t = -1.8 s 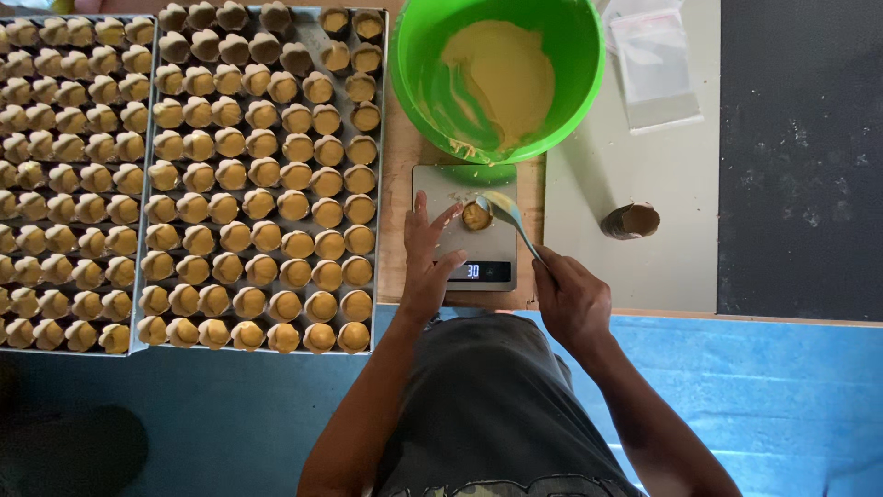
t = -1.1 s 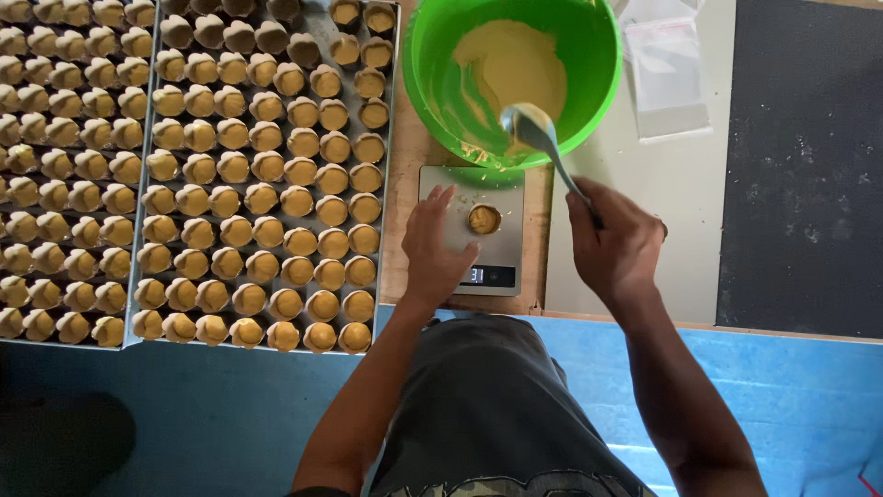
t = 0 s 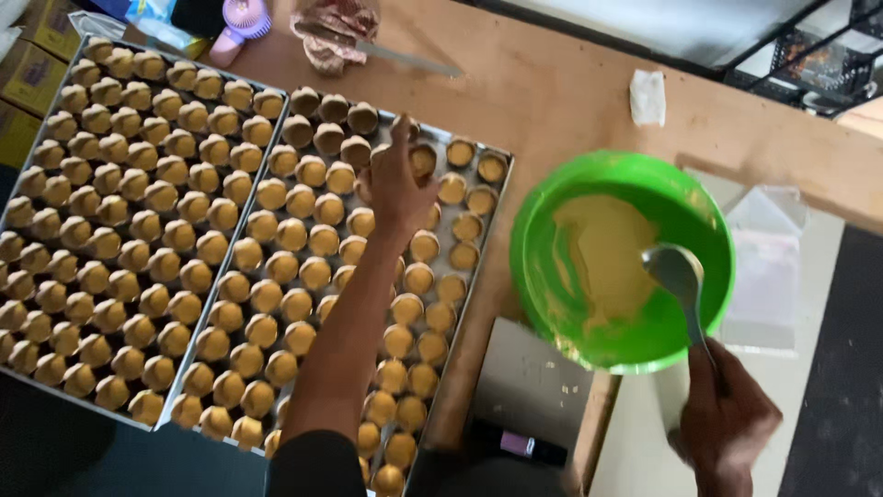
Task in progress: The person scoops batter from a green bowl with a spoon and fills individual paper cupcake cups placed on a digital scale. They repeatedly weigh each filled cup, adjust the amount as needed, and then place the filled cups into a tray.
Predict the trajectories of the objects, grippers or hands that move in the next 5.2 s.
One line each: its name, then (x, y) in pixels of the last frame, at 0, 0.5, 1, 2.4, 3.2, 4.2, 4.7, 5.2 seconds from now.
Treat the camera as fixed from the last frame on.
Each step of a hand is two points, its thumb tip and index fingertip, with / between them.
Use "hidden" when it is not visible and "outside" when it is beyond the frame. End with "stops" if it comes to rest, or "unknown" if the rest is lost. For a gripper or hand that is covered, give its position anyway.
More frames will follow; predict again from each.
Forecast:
light blue spoon: (687, 294) (679, 263) (597, 244) (649, 300) (618, 332) (651, 384) (597, 447) (585, 457)
brown paper cupcake cup: (421, 160) (427, 141) stops
brown paper cupcake cup: hidden hidden (427, 178) (538, 389) stops
left hand: (439, 178)/(406, 115) (437, 157)/(429, 102) (419, 171)/(426, 127) (549, 387)/(549, 342) (484, 409)/(461, 372) (439, 450)/(420, 420) (465, 471)/(441, 435) (465, 478)/(443, 441)
right hand: (700, 346)/(703, 336) (690, 318)/(697, 308) (620, 273)/(612, 262) (682, 342)/(675, 343) (644, 361)/(646, 377) (710, 430)/(699, 428) (626, 493)/(627, 480) outside/(611, 493)

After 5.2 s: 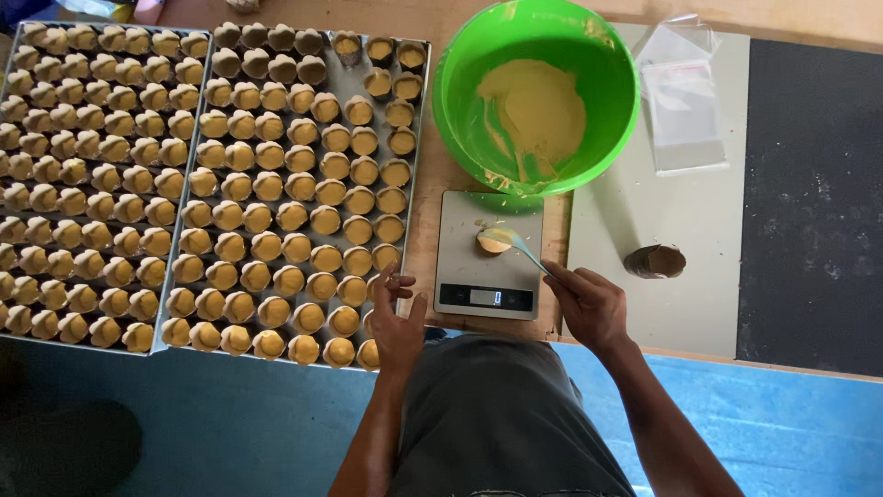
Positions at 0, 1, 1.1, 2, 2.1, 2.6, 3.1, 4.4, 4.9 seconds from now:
light blue spoon: (519, 244) (521, 247) (521, 247) (513, 246) (513, 245) (526, 242) (528, 241) (516, 242) (559, 194)
right hand: (550, 278)/(547, 268) (550, 279)/(546, 270) (550, 280)/(545, 270) (540, 276)/(536, 266) (541, 275)/(538, 265) (557, 279)/(551, 267) (561, 277)/(556, 268) (543, 271)/(538, 262) (586, 238)/(586, 229)

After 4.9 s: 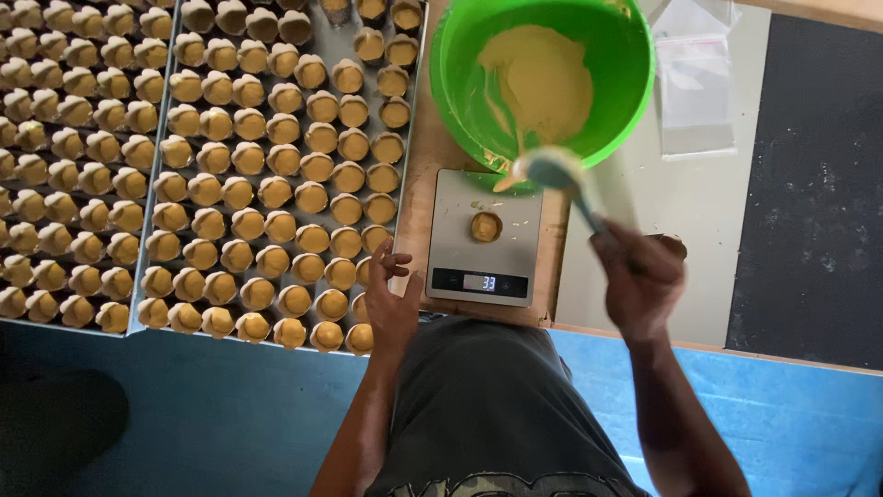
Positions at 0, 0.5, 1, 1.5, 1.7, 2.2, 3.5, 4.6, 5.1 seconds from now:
light blue spoon: (567, 185) (580, 141) (578, 137) (573, 144) (576, 143) (582, 115) (551, 126) (559, 141) (555, 165)
brown paper cupcake cup: (484, 226) (484, 226) (469, 208) (321, 20) (320, 17) (331, 34) stops
brown paper cupcake cup: (294, 28) (294, 28) (294, 28) (296, 26) (297, 25) (299, 24) (495, 237) stops
left hand: (417, 275)/(388, 240) (471, 250)/(445, 193) (467, 216)/(454, 157) (341, 32)/outside (334, 8)/outside (286, 9)/outside (448, 233)/(433, 195) (399, 274)/(378, 251) (395, 275)/(372, 251)
right hand: (593, 234)/(595, 225) (588, 191)/(592, 178) (587, 188)/(587, 178) (582, 189)/(585, 177) (584, 186)/(584, 175) (593, 161)/(600, 150) (588, 143)/(585, 154) (598, 142)/(587, 142) (597, 200)/(585, 192)

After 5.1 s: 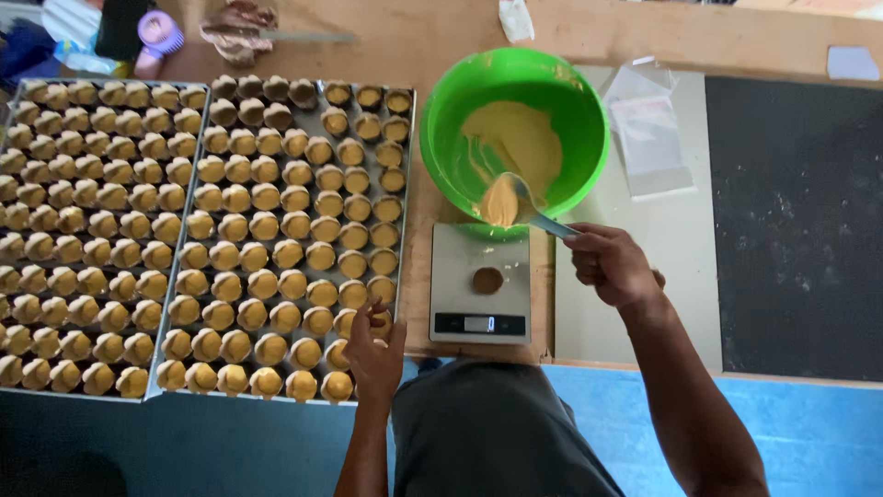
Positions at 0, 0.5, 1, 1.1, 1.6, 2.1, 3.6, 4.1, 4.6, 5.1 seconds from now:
light blue spoon: (528, 213) (526, 271) (526, 278) (525, 279) (526, 281) (523, 277) (555, 234) (550, 241) (545, 178) (545, 169)
brown paper cupcake cup: (487, 280) (487, 280) (487, 280) (487, 280) (487, 280) (487, 280) (487, 280) (487, 280) (487, 279) (324, 155)
left hand: (397, 320)/(376, 300) (421, 328)/(402, 300) (424, 335)/(403, 306) (424, 334)/(403, 309) (426, 336)/(405, 309) (424, 333)/(406, 308) (420, 331)/(401, 307) (427, 329)/(410, 304) (490, 296)/(481, 248) (337, 152)/(293, 126)
right hand: (568, 239)/(557, 233) (557, 302)/(555, 288) (559, 305)/(556, 293) (560, 307)/(556, 294) (562, 310)/(556, 296) (553, 306)/(551, 295) (590, 273)/(578, 259) (587, 280)/(577, 267) (565, 225)/(564, 212) (564, 209)/(566, 198)

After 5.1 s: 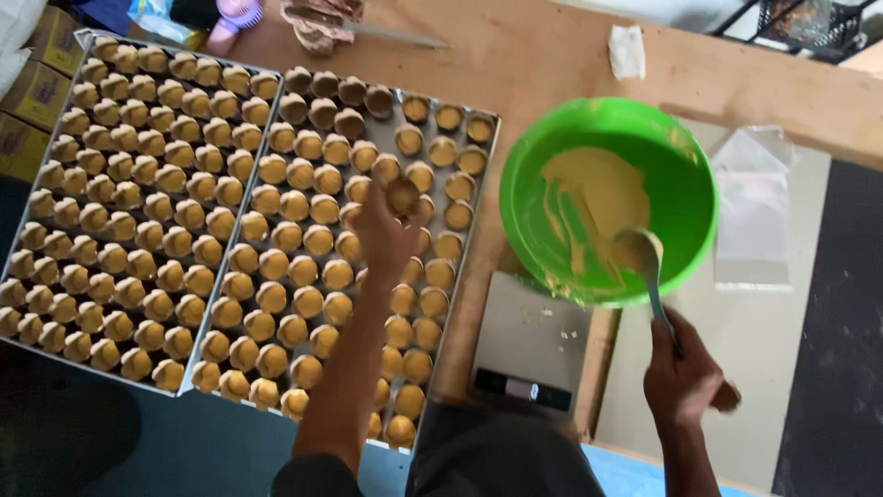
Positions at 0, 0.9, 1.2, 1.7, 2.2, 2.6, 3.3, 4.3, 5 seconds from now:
light blue spoon: (648, 269) (657, 248) (641, 194) (627, 240) (615, 229) (607, 267) (602, 283) (609, 397) (608, 403)
brown paper cupcake cup: (403, 196) hidden hidden (379, 134) stops
brown paper cupcake cup: (379, 101) (385, 100) (387, 88) (448, 214) (556, 345) (548, 348) stops
left hand: (419, 201)/(379, 167) (393, 110)/(389, 83) (392, 97)/(390, 76) (459, 222)/(442, 200) (559, 355)/(579, 346) (555, 371)/(570, 345) (484, 369)/(481, 352) (477, 422)/(475, 406) (472, 422)/(468, 403)
right hand: (663, 323)/(667, 308) (669, 297)/(676, 288) (660, 238)/(661, 226) (672, 270)/(658, 262) (653, 257)/(634, 247) (653, 291)/(637, 291) (636, 316)/(643, 316) (644, 449)/(639, 430) (643, 455)/(636, 440)

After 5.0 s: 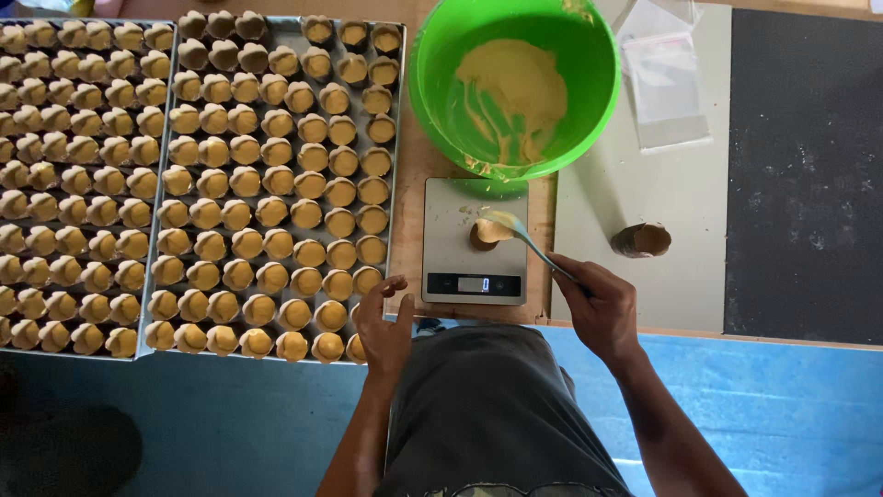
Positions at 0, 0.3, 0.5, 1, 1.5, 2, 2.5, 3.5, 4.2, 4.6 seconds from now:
light blue spoon: (519, 231) (518, 231) (519, 232) (522, 235) (520, 236) (533, 226) (545, 205) (536, 138) (500, 146) (504, 183)
left hand: (409, 296)/(401, 278) (409, 297)/(402, 279) (409, 297)/(402, 280) (408, 296)/(404, 279) (408, 294)/(401, 277) (410, 290)/(405, 275) (420, 282)/(411, 261) (451, 244)/(423, 198) (442, 259)/(414, 217) (436, 268)/(408, 227)
right hand: (557, 270)/(548, 257) (558, 271)/(548, 257) (557, 274)/(546, 259) (551, 270)/(548, 256) (549, 269)/(541, 258) (568, 266)/(556, 254) (586, 254)/(575, 246) (554, 188)/(559, 192) (521, 199)/(526, 208) (525, 236)/(530, 239)

